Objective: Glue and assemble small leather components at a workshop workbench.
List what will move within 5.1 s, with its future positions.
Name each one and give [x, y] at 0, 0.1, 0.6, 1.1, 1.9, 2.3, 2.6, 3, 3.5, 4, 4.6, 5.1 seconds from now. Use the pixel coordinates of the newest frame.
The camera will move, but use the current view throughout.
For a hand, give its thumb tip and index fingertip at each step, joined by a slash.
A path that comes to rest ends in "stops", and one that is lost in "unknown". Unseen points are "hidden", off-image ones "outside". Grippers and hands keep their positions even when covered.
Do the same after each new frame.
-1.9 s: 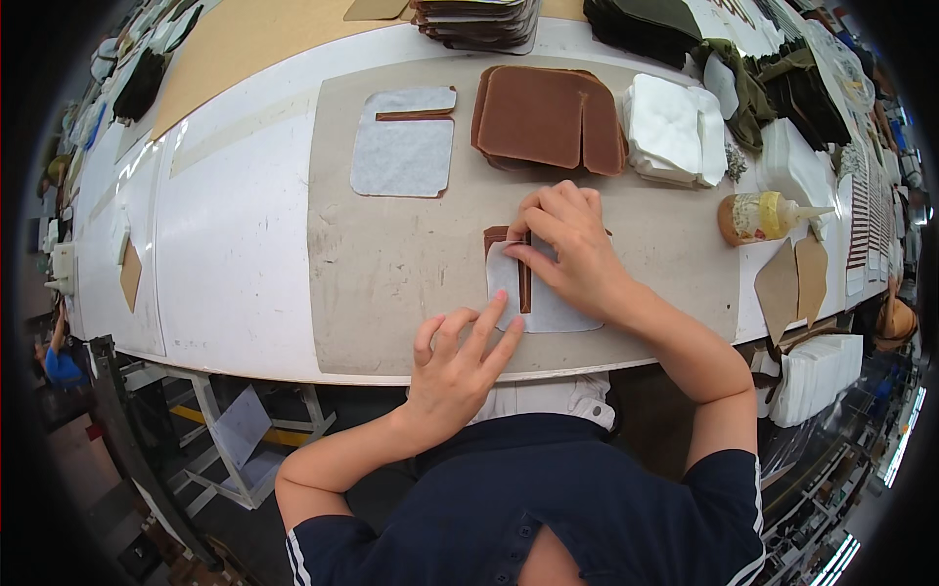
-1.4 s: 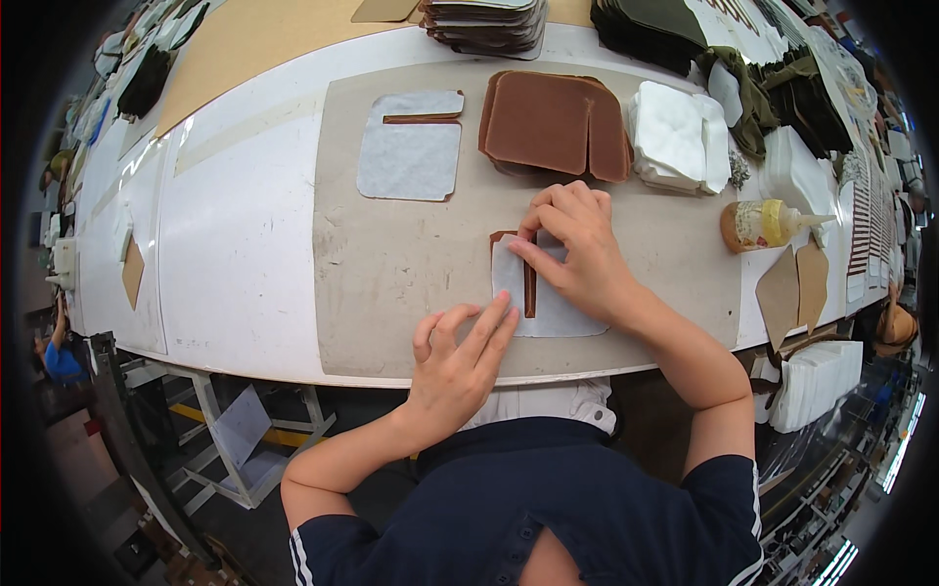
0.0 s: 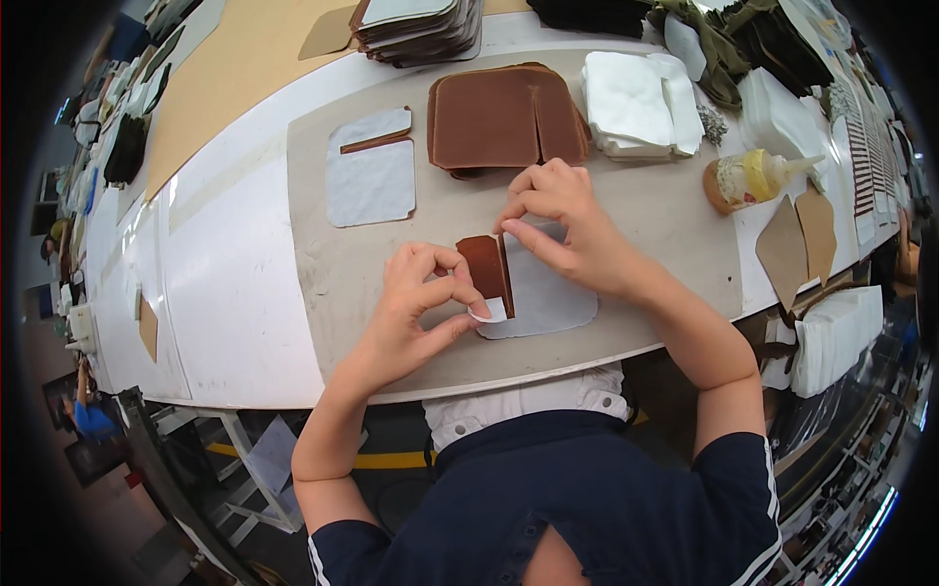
left hand: [472, 328]/[479, 317] [472, 320]/[478, 309] [472, 307]/[472, 296] [479, 302]/[475, 290] [470, 328]/[473, 318] [478, 345]/[490, 334] [479, 348]/[492, 333] [481, 348]/[492, 333] [483, 348]/[493, 333] [492, 333]/[489, 291] [481, 305]/[483, 267] [481, 307]/[483, 268]
right hand: [512, 232]/[511, 231] [517, 226]/[514, 227] [530, 225]/[504, 222] [509, 298]/[503, 284] [500, 283]/[500, 265] [499, 274]/[499, 256] [498, 259]/[502, 247] [494, 253]/[499, 241] [491, 252]/[499, 240] [492, 250]/[498, 236] [513, 223]/[512, 216] [514, 243]/[500, 238]

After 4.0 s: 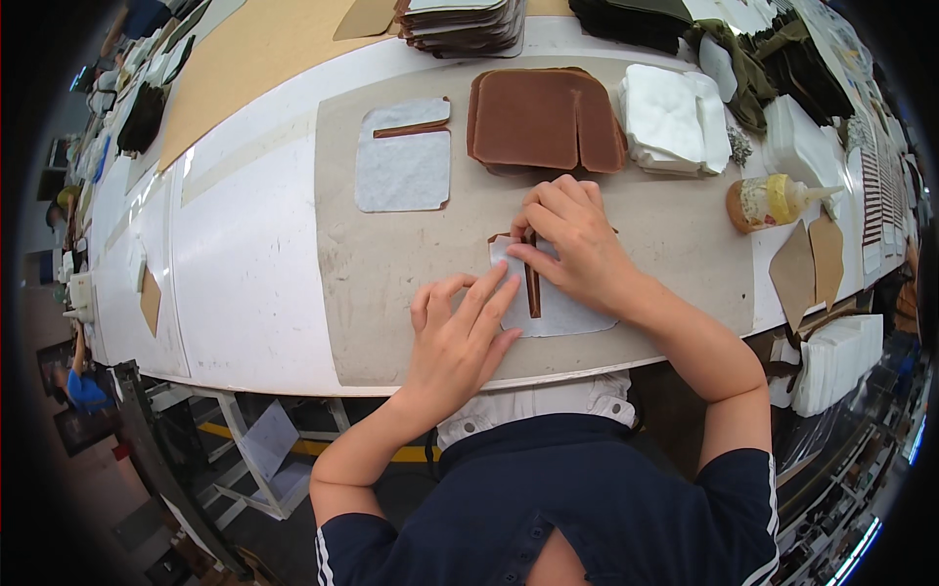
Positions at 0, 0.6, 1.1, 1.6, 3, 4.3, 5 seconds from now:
left hand: [512, 332]/[514, 289] [504, 303]/[510, 265] [503, 305]/[510, 266] [498, 307]/[492, 274] [380, 164]/[373, 137] [328, 159]/[311, 213] [335, 165]/[316, 214]
right hand: [520, 249]/[529, 236] [544, 224]/[545, 217] [542, 244]/[530, 238] [554, 231]/[540, 225] [680, 152]/[681, 120] [564, 236]/[562, 234] [676, 155]/[669, 116]

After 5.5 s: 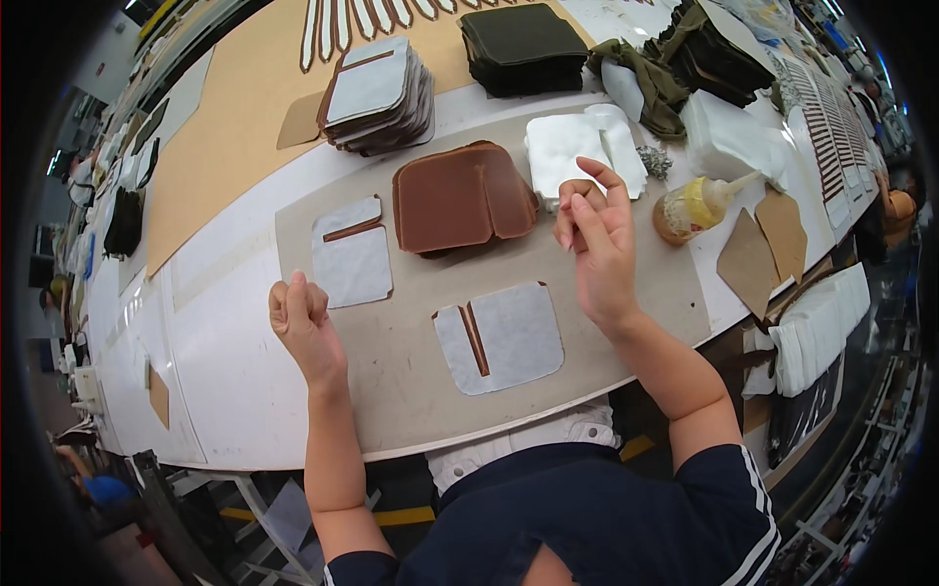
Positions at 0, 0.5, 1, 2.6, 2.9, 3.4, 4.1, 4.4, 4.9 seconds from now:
left hand: [300, 272]/[292, 317] [317, 274]/[307, 319] [320, 273]/[310, 317] [433, 305]/[453, 296] [432, 304]/[453, 293] [437, 304]/[453, 292] [438, 303]/[454, 291] [428, 296]/[444, 282] [448, 308]/[439, 302]
right hand: [578, 198]/[578, 161] [601, 187]/[571, 228] [603, 181]/[577, 235] [498, 329]/[477, 329] [506, 342]/[478, 345] [505, 350]/[480, 356] [518, 361]/[494, 374] [519, 351]/[497, 365] [527, 291]/[515, 273]

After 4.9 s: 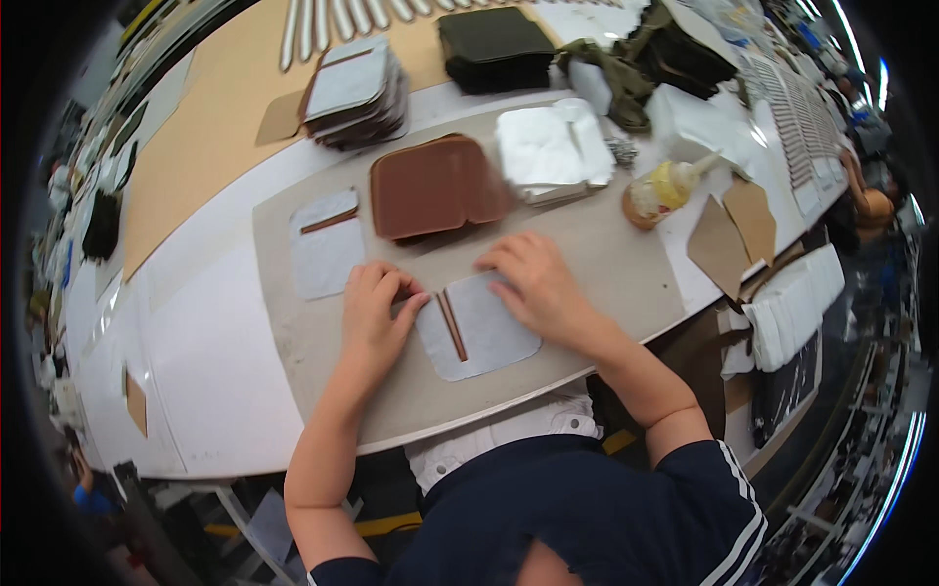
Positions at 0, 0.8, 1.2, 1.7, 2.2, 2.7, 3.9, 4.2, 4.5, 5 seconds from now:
white slotted lining sheet: hidden [742, 157] [782, 134] [626, 187] [367, 292] [417, 287] [469, 330] [467, 334] stops
left hand: [419, 301]/[410, 294] [363, 273]/[374, 260] [371, 265]/[383, 255] [424, 297]/[432, 277] [354, 278]/[452, 279] [426, 294]/[425, 248] [437, 328]/[437, 314] [434, 325]/[427, 332] [439, 328]/[419, 340] [441, 342]/[417, 356]
right hand: [495, 280]/[483, 262] [717, 185]/[720, 178] [771, 144]/[776, 140] [737, 196]/[659, 155] [446, 385]/[428, 264] [502, 323]/[497, 290] [511, 319]/[507, 267] [509, 326]/[501, 269] [510, 327]/[499, 269] [516, 332]/[503, 270]

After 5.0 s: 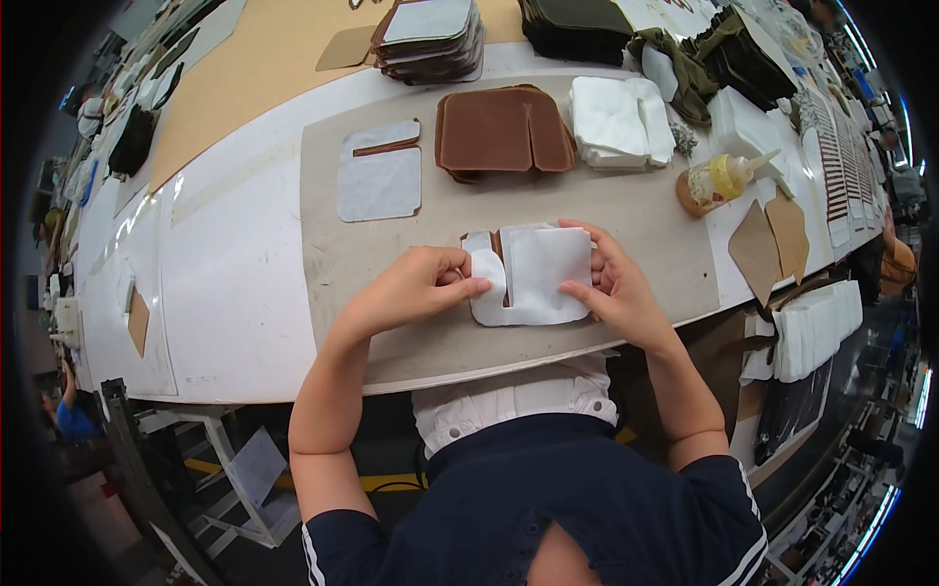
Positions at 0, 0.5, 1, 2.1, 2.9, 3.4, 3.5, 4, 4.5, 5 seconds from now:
white slotted lining sheet: [533, 275] [529, 277] [527, 278] [528, 278] [832, 202] [772, 203] stops
left hand: [488, 285]/[458, 297] [485, 286]/[458, 297] [484, 291]/[454, 300] [473, 279]/[465, 276] [472, 251]/[476, 254] [462, 235]/[466, 229] [465, 246]/[465, 228] [501, 306]/[475, 241] [505, 288]/[477, 221] [514, 341]/[485, 270]
right hand: [565, 288]/[563, 224] [560, 288]/[558, 224] [562, 291]/[557, 225] [568, 269]/[565, 210] [822, 233]/[828, 217] [709, 246]/[689, 243] [660, 263]/[647, 251] [534, 314]/[547, 235] unknown

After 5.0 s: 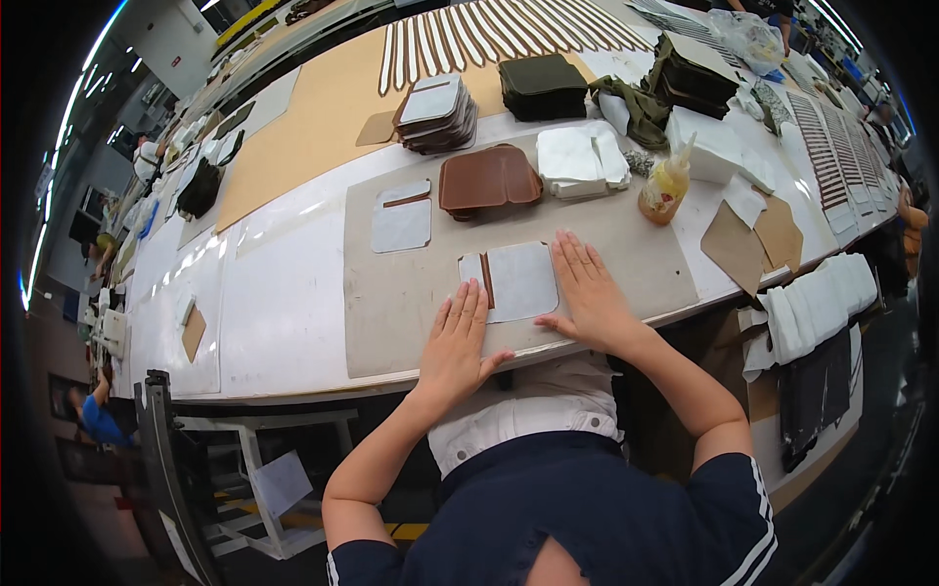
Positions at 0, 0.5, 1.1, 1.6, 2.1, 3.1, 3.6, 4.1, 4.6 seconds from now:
left hand: [512, 352]/[483, 290] [509, 368]/[488, 306] [505, 368]/[488, 311] [507, 370]/[490, 316] [507, 371]/[492, 316] [493, 320]/[470, 267] [478, 288]/[447, 244] [500, 331]/[498, 299] [497, 334]/[497, 311]
right hand: [538, 324]/[554, 249] [519, 378]/[506, 306] [519, 379]/[502, 309] [518, 378]/[501, 312] [522, 376]/[507, 310] [531, 324]/[532, 255] [528, 326]/[523, 275] [535, 325]/[531, 315] [536, 329]/[532, 317]

